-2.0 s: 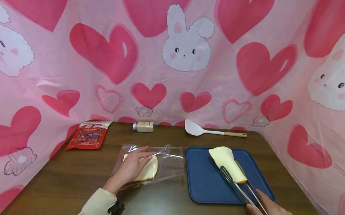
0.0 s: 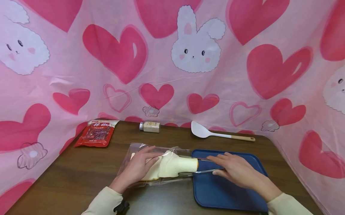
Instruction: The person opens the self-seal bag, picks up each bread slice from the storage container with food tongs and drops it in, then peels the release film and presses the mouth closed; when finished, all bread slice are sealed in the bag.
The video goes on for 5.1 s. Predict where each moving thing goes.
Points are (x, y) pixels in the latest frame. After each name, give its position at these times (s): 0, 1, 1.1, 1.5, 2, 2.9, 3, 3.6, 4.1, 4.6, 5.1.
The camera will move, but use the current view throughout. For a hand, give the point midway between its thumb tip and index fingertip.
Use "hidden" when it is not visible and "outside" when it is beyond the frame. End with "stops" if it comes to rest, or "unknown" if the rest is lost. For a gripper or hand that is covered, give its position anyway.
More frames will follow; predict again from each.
metal food tongs: (204, 167) (184, 167) (182, 167) (179, 166) (176, 167) (175, 167) stops
white bread slice with orange crust: (177, 164) (164, 166) (162, 165) (160, 165) (158, 164) (156, 164) stops
right hand: (210, 167) (191, 165) (190, 165) (186, 165) (182, 165) (181, 165) stops

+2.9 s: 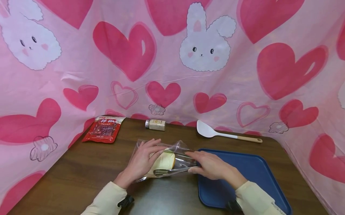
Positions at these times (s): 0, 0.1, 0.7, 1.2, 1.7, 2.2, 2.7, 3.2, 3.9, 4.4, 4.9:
metal food tongs: (180, 165) (180, 165) (179, 165) (180, 164) (178, 165) (178, 165) (175, 166) (175, 167) (178, 166) (182, 166) (204, 168)
left hand: (164, 152) (165, 153) (165, 153) (164, 153) (167, 155) (167, 155) (168, 156) (168, 156) (170, 157) (170, 155) (167, 151)
right hand: (187, 164) (187, 163) (185, 163) (187, 161) (185, 162) (185, 162) (182, 163) (183, 162) (184, 163) (187, 163) (210, 167)

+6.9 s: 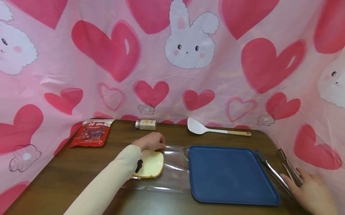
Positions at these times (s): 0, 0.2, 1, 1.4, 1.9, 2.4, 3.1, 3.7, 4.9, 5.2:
metal food tongs: (281, 173) (281, 173) (278, 180) stops
white bread slice with orange crust: (148, 164) (146, 163) (146, 164) (155, 165) (160, 161) (167, 162) (165, 162) (162, 163) (160, 162) (159, 163)
white bread slice with orange crust: (148, 177) (146, 177) (161, 151) (166, 148) (165, 143) (165, 145) (164, 145) (161, 146) (152, 144) (151, 146)
clear self-seal plastic bag: (157, 168) (157, 166) (159, 156) (165, 154) (165, 151) (168, 151) (166, 151) (164, 151) (161, 152) (161, 153)
left hand: (164, 149) (160, 147) (152, 132) (151, 132) (143, 134) (141, 137) (147, 130) (145, 124) (154, 134) (155, 135)
right hand: (294, 177) (289, 177) (205, 161) (181, 156) (186, 148) (188, 142) (189, 140) (194, 128) (149, 134) (151, 132)

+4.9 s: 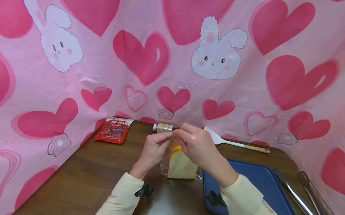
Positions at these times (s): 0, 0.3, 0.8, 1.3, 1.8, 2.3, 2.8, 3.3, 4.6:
white bread slice with orange crust: (176, 148) (175, 149) (179, 150) (177, 150) (175, 150) (182, 147) stops
thin clear release film strip: hidden hidden hidden hidden hidden (183, 131) (189, 130) (198, 129) (240, 128)
left hand: (175, 138) (176, 139) (177, 136) (175, 133) (174, 132) (174, 133) (171, 132) (170, 133) (162, 129)
right hand: (172, 138) (174, 136) (182, 129) (178, 134) (174, 132) (188, 132) (198, 131) (218, 128) (267, 126)

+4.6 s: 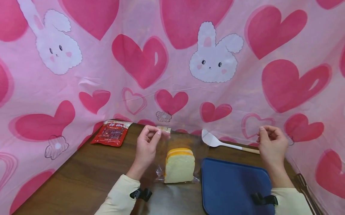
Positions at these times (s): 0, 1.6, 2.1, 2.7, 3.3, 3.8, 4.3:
thin clear release film strip: (237, 131) hidden hidden (293, 212) (295, 209) (291, 206) (291, 206)

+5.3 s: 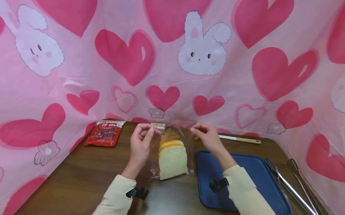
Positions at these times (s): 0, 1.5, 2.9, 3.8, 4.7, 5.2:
white bread slice with orange crust: (171, 143) (178, 140) (178, 143) stops
left hand: (153, 129) (166, 128) (161, 124) (160, 126) (159, 127) (159, 130)
right hand: (190, 131) (203, 137) (208, 129) (207, 131) (210, 135) (210, 135)

